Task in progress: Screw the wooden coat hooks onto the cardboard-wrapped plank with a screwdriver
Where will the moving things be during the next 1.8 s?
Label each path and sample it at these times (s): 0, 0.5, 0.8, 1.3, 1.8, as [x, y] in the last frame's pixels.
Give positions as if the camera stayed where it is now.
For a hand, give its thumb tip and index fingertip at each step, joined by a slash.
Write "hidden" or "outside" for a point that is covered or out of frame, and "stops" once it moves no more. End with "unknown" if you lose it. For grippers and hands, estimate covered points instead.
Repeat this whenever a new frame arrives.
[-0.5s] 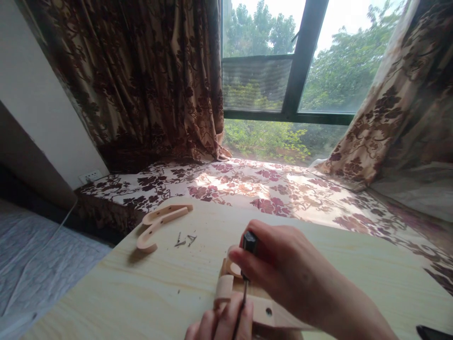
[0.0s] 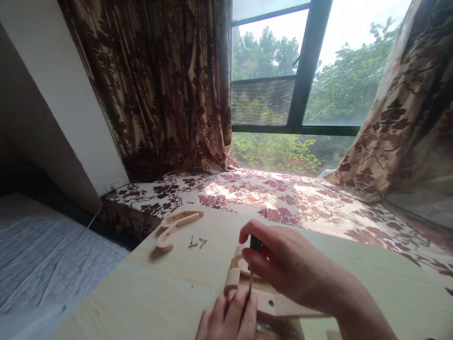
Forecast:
right hand: [245, 249]/[245, 248] [247, 261]/[246, 261] [248, 269]/[248, 267] [249, 254]/[257, 256] [249, 254]/[261, 256]

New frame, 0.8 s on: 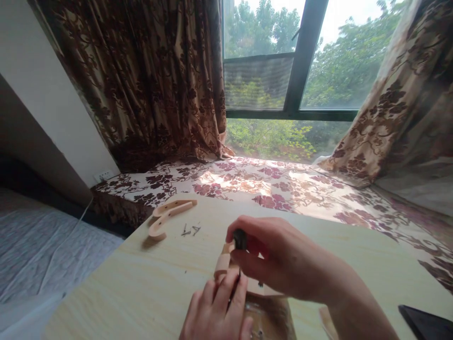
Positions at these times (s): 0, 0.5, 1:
red and black screwdriver: [239, 246] [247, 238] [246, 238]
right hand: [236, 255]/[236, 253] [238, 241]/[246, 242] [238, 241]/[250, 243]

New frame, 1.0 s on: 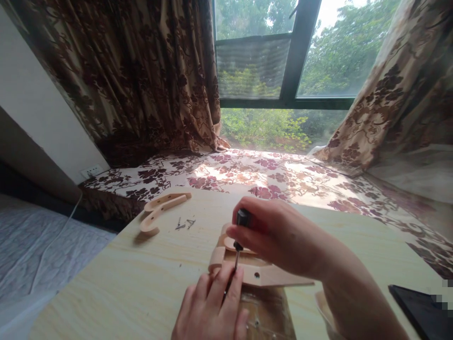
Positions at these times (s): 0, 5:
red and black screwdriver: [241, 231] [262, 201]
right hand: [231, 235]/[245, 236] [254, 202]/[260, 209]

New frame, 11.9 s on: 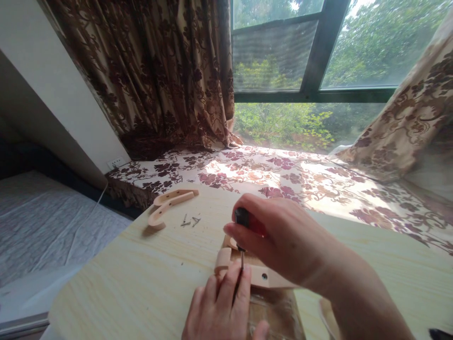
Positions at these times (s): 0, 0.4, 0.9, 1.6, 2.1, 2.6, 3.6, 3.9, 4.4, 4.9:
red and black screwdriver: [242, 230] [244, 226] [279, 218] [297, 202] [291, 210] [279, 225] [273, 220] [271, 219] [286, 207] [284, 207]
cardboard-wrapped plank with wooden hooks: [260, 296] hidden hidden [242, 290] [247, 277] [249, 281] [245, 279] stops
right hand: [232, 231]/[245, 234] [232, 227]/[246, 233] [264, 220]/[285, 228] [285, 198]/[292, 206] [282, 206]/[296, 216] [274, 222]/[279, 230] [269, 219]/[272, 227] [266, 219]/[272, 227] [280, 200]/[292, 212] [278, 200]/[290, 211]

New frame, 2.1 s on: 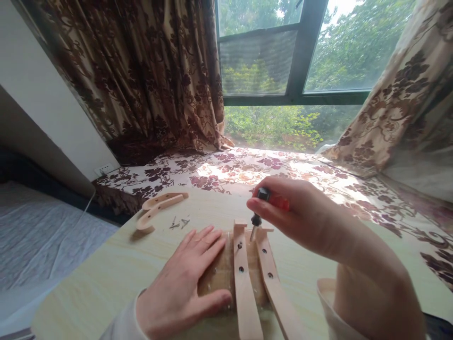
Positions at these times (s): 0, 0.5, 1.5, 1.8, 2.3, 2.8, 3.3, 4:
red and black screwdriver: [260, 207] [252, 221] [245, 217] [244, 215] [256, 204] stops
left hand: [227, 288]/[228, 239] [234, 245]/[241, 244] [235, 243]/[237, 249] [236, 243]/[238, 248] [227, 235]/[231, 224] [240, 225]/[245, 221] [238, 225]/[243, 220] [233, 222]/[239, 218]
right hand: [251, 204]/[265, 211] [247, 219]/[253, 225] [241, 216]/[245, 223] [239, 216]/[245, 223] [250, 198]/[262, 208] stops

